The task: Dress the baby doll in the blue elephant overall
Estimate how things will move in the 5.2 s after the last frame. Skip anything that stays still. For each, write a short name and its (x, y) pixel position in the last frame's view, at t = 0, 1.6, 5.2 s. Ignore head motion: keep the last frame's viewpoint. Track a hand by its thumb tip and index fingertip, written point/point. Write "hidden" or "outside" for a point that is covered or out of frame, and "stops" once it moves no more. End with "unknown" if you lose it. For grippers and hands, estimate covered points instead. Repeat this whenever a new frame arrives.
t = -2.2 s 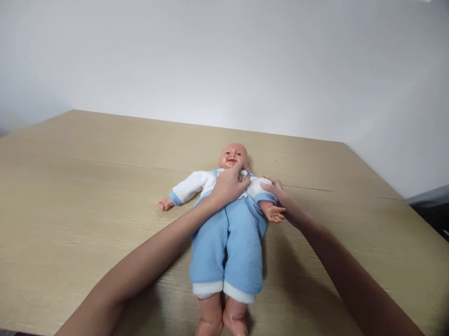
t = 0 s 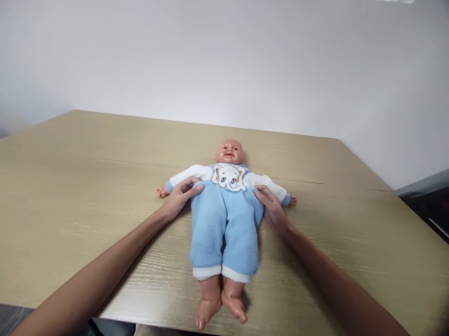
left hand: (202, 186)/(199, 188) (257, 184)/(257, 174) unknown

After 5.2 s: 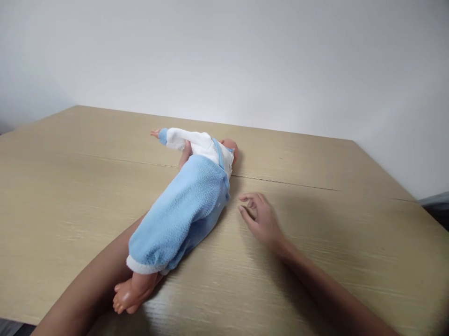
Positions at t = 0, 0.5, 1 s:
right hand: (243, 206)/(241, 201) (267, 221)/(280, 233) (273, 228)/(286, 236)

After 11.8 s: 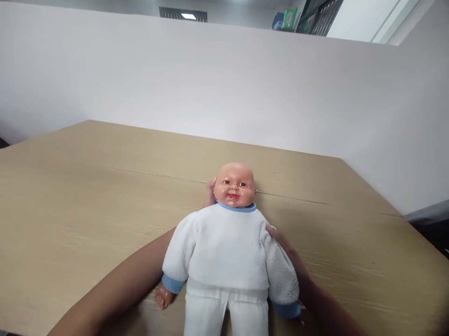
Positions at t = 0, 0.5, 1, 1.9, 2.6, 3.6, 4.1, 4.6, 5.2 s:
baby doll in white top: (228, 266) (228, 233) (228, 218) (228, 217) (228, 220) (221, 223) stops
blue elephant overall: hidden hidden hidden hidden hidden outside outside outside (240, 301)
left hand: (214, 182)/(246, 185) (219, 160)/(231, 162) (223, 158)/(235, 161) (222, 161)/(231, 164) (222, 159)/(227, 161) (194, 286)/(202, 259) outside unknown

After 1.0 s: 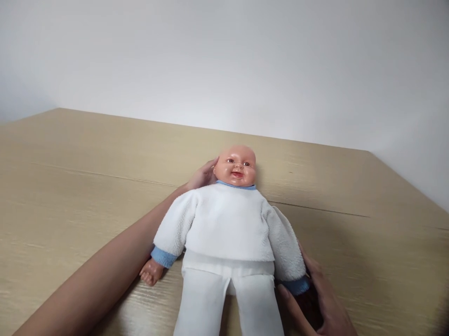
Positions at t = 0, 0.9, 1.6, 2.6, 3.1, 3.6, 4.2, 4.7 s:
baby doll in white top: (229, 250) (230, 249) (229, 250) outside stops
left hand: (221, 157)/(239, 160) (221, 161)/(233, 164) (221, 158)/(228, 159) outside outside unknown
right hand: (285, 284)/(294, 243) (288, 284)/(285, 253) (284, 274)/(294, 239) unknown

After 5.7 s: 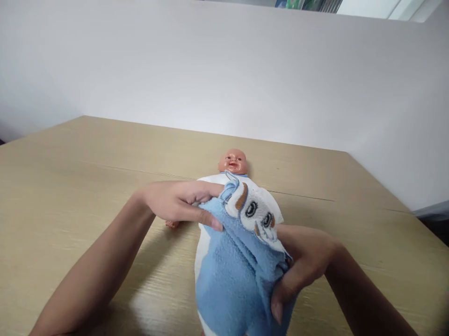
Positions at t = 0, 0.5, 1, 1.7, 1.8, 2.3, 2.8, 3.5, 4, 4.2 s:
blue elephant overall: (242, 261) (255, 244) (267, 265) (231, 328) (228, 322) (229, 278) (225, 312) (225, 302) (225, 277) (228, 274)
left hand: (217, 240)/(232, 231) (232, 239)/(224, 239) (235, 256)/(259, 225) (202, 307)/(203, 278) (201, 301)/(203, 280) (206, 264)/(205, 257) (202, 299)/(207, 279) (198, 289)/(195, 264) (199, 257)/(206, 247) (200, 257)/(206, 248)
right hand: (281, 327)/(244, 271) (286, 290)/(243, 253) unknown

